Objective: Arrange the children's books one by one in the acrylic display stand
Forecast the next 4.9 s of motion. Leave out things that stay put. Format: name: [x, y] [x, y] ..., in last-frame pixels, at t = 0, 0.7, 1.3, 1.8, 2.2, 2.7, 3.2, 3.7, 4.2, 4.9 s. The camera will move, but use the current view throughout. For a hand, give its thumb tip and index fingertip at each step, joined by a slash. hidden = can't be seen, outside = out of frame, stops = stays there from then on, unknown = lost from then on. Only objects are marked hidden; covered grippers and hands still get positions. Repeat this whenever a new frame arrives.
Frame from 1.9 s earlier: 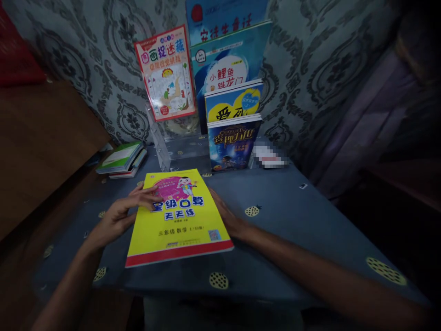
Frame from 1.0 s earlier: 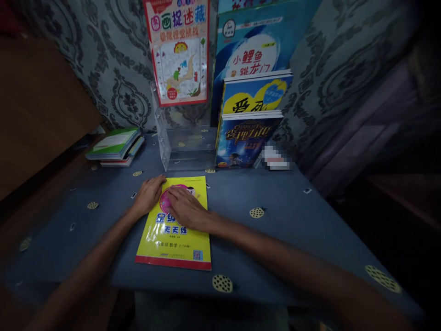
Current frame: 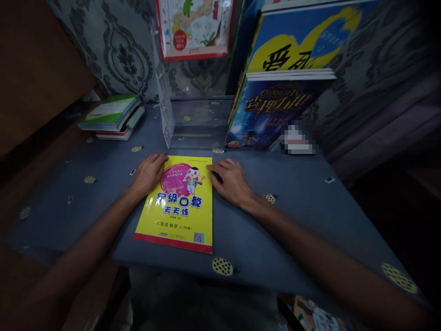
yellow math workbook: [178, 200] [180, 195] [178, 194] [179, 192] [177, 193] [182, 186] [181, 191] stops
left hand: [164, 163]/[169, 160] [164, 159]/[169, 158] [172, 160]/[175, 160] [199, 160]/[209, 154] [199, 161]/[209, 155] [212, 223]/[214, 198] [214, 246]/[215, 210] [212, 246]/[213, 213] [177, 171]/[179, 167] [169, 164]/[171, 159]
right hand: [209, 173]/[204, 171] [210, 173]/[203, 170] [216, 170]/[206, 161] [219, 167]/[212, 148] [216, 164]/[210, 143] [209, 162]/[208, 147] [205, 171]/[202, 162] [168, 175]/[162, 167] [191, 169]/[186, 161] [201, 173]/[198, 162]

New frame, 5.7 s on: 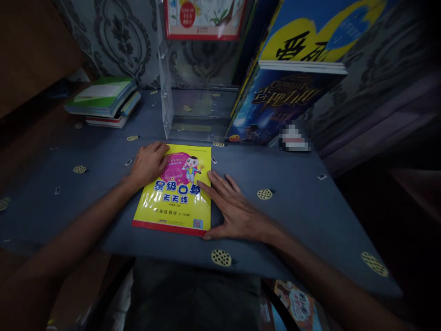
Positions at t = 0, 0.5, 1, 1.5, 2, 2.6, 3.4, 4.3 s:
yellow math workbook: [176, 187] [178, 184] [179, 184] [179, 186] [177, 187] [177, 189] [173, 153] [179, 145]
left hand: [169, 155]/[171, 151] [199, 162]/[206, 157] [206, 180]/[209, 162] [207, 239]/[207, 195] [166, 183]/[162, 164] [157, 174]/[166, 169] [136, 145]/[143, 134] [173, 168]/[171, 157]
right hand: [201, 241]/[195, 182] [202, 241]/[194, 186] [209, 211]/[199, 188] [199, 235]/[197, 184] [201, 246]/[196, 189] [205, 208]/[203, 181] [209, 150]/[207, 151] [207, 174]/[202, 163]

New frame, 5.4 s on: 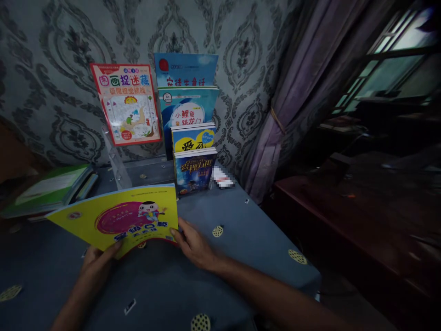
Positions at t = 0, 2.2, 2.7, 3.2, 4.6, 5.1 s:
yellow math workbook: [127, 225] [100, 53] [109, 71] [122, 84] [126, 97] [128, 101]
left hand: [122, 238]/[122, 224] [87, 82]/[87, 85] [98, 94]/[97, 95] [107, 103]/[107, 102] [107, 106]/[105, 109] [112, 97]/[112, 99]
right hand: [171, 230]/[166, 229] [136, 54]/[141, 71] [138, 62]/[136, 66] [134, 45]/[134, 29] [143, 46]/[136, 41] [141, 53]/[136, 52]

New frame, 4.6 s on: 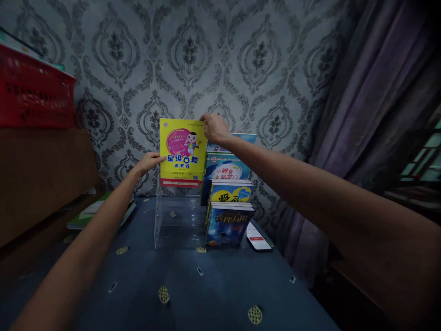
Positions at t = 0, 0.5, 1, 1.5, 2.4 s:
left hand: [169, 159]/[165, 159] [173, 153]/[171, 152] [172, 157]/[172, 151] [173, 148]/[173, 151] [162, 138]/[171, 142]
right hand: [204, 127]/[199, 123] [201, 130]/[197, 128] [207, 131]/[200, 129] [205, 134]/[199, 130] [207, 132]/[203, 137]

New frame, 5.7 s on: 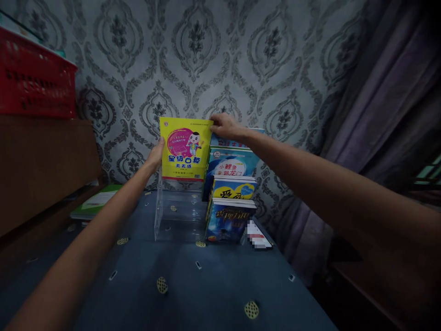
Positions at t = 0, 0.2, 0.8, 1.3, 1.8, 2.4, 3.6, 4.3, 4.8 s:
green and white book: [97, 200] [97, 200] [97, 200] [97, 200] [97, 200] [97, 200] [97, 200] [107, 201] [108, 204]
right hand: [210, 128]/[206, 128] [210, 128]/[206, 128] [210, 130]/[206, 126] [208, 127]/[206, 126] [208, 128]/[205, 127] [224, 121]/[214, 118] [183, 285]/[174, 289] [181, 283]/[171, 291] [182, 284]/[172, 292]

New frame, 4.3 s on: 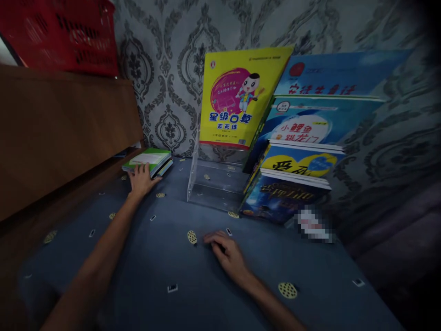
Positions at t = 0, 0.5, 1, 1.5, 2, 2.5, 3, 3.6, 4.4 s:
green and white book: [147, 159] [148, 163] [146, 172] [149, 192] [161, 223] [174, 228] [197, 251] [200, 249] [201, 251]
left hand: [160, 175]/[151, 163] [149, 181]/[148, 170] [148, 180]/[151, 180] [169, 194]/[172, 191] [193, 221]/[192, 209] [160, 203]/[158, 200] [188, 223]/[188, 221] [185, 222]/[182, 222] [191, 227]/[194, 220]
right hand: [212, 243]/[202, 246] [212, 244]/[202, 247] [212, 244]/[201, 248] [211, 245]/[201, 248] [210, 245]/[200, 248] [211, 244]/[201, 245] [200, 245]/[192, 236] [203, 247]/[206, 228] [225, 238]/[218, 228]

